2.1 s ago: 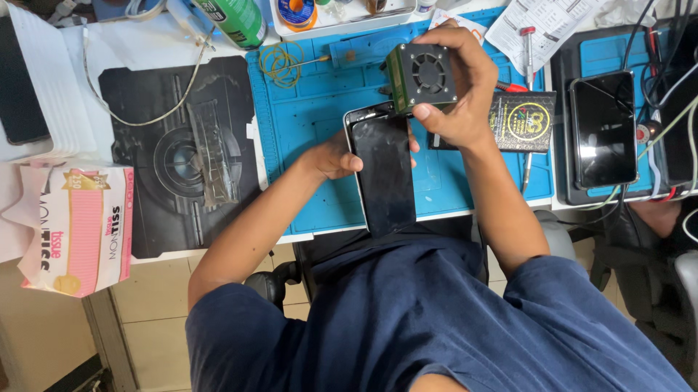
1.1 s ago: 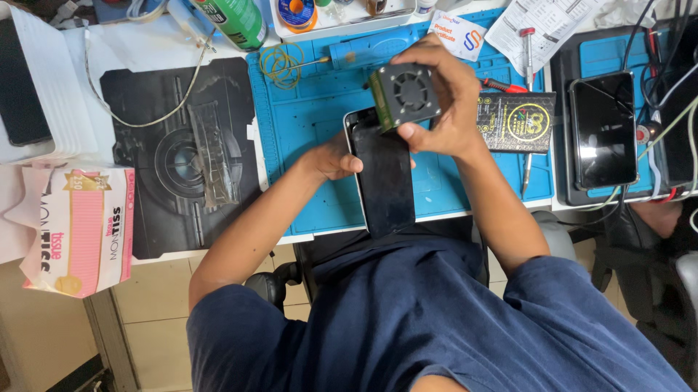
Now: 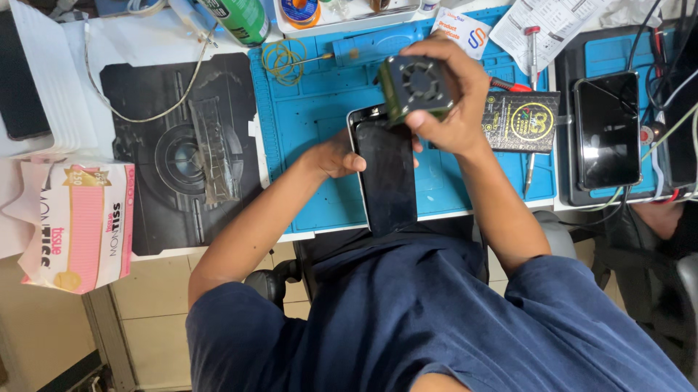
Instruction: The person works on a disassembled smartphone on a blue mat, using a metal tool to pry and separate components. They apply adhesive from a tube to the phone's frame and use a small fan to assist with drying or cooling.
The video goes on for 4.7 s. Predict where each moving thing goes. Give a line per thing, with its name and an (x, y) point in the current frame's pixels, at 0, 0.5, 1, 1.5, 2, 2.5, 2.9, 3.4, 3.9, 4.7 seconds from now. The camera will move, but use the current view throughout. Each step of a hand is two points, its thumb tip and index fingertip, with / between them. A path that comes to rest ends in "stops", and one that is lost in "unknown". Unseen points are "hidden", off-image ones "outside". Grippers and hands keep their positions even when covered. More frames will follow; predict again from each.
small green and black fan: (416, 87) (410, 93) (401, 100) (393, 104) (399, 101) (402, 102) (406, 99) (411, 96) (418, 91) (452, 74)
right hand: (408, 118)/(408, 55) (404, 126)/(403, 58) (394, 132)/(400, 64) (389, 143)/(396, 69) (395, 137)/(401, 65) (394, 138)/(402, 66) (394, 133)/(406, 64) (398, 128)/(409, 64) (406, 123)/(416, 56) (443, 104)/(450, 40)

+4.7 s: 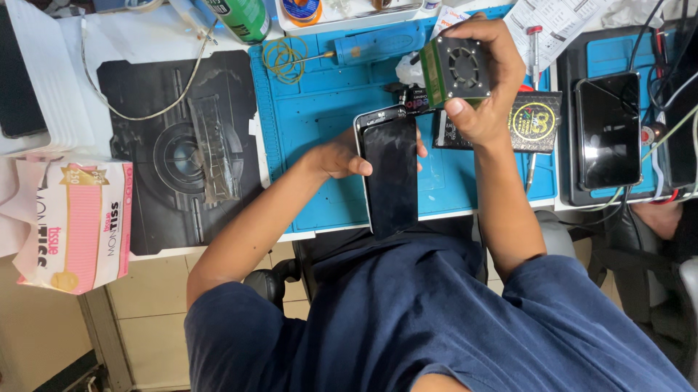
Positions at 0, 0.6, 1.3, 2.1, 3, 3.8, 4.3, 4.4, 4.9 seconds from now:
black smartphone with loose screen: (388, 172) (388, 171) (449, 211) (452, 214) (454, 204) (459, 200) (458, 196) (458, 196) (427, 226)
small green and black fan: (457, 71) (483, 43) (501, 38) (560, 92) (525, 94) (476, 120) (466, 114) (469, 108) (456, 69)
left hand: (369, 172)/(417, 133) (368, 171)/(421, 128) (416, 245)/(471, 162) (427, 252)/(471, 162) (438, 242)/(472, 158) (442, 233)/(463, 137) (444, 227)/(466, 134) (442, 231)/(473, 146) (378, 230)/(475, 184)
right hand: (448, 101)/(455, 36) (501, 73)/(487, 18) (550, 54)/(499, 15) (604, 165)/(585, 16) (564, 166)/(541, 17) (514, 185)/(488, 50) (498, 175)/(467, 51) (503, 168)/(471, 40) (453, 109)/(475, 30)

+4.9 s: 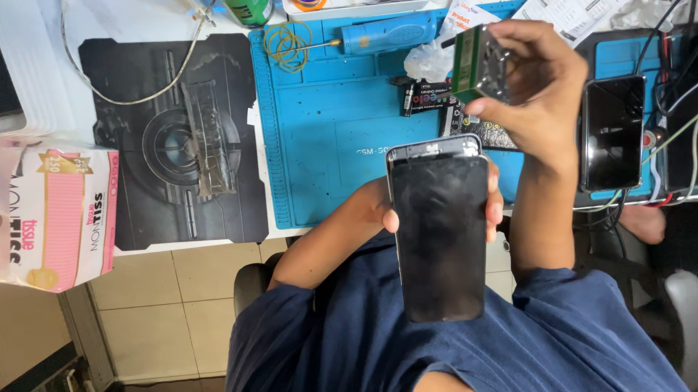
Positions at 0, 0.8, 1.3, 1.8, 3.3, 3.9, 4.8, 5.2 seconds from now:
black smartphone with loose screen: (438, 226) (447, 223) (452, 221) (465, 232) (468, 236) (467, 239) (458, 234) (457, 222)
small green and black fan: (481, 65) (423, 121) (384, 155) stops
left hand: (388, 229)/(488, 186) (403, 225)/(492, 179) (411, 226)/(491, 170) (429, 221)/(505, 186) (430, 222)/(511, 194) (428, 224)/(508, 198) (416, 212)/(500, 187) (421, 214)/(494, 173)
right hand: (470, 107)/(497, 26) (429, 134)/(425, 94) (405, 190)/(384, 161) (453, 148)/(418, 138) (430, 138)/(423, 146) (425, 164)/(429, 166) (422, 103)/(424, 104) (414, 155)/(375, 131)

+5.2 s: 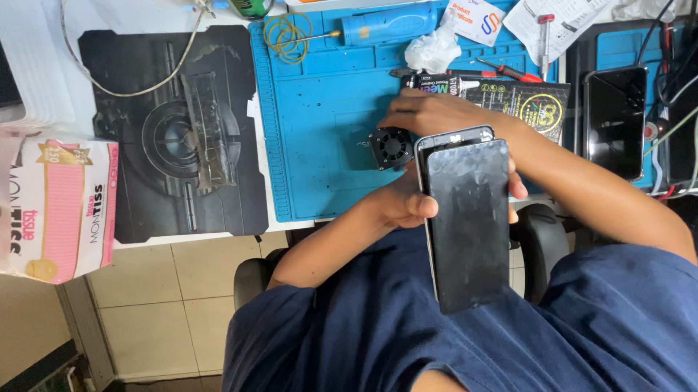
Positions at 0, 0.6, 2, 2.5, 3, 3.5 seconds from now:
black smartphone with loose screen: (465, 218) (437, 191) (440, 180) stops
small green and black fan: (392, 147) (445, 68) (485, 93) (483, 98) (482, 112) (481, 112)
left hand: (428, 210)/(502, 168) (412, 191)/(463, 143) (422, 185)/(460, 123) stops
right hand: (419, 151)/(379, 126) (445, 97)/(466, 25) (470, 130)/(483, 37) (474, 134)/(483, 42) (473, 147)/(477, 57) (472, 148)/(475, 54)

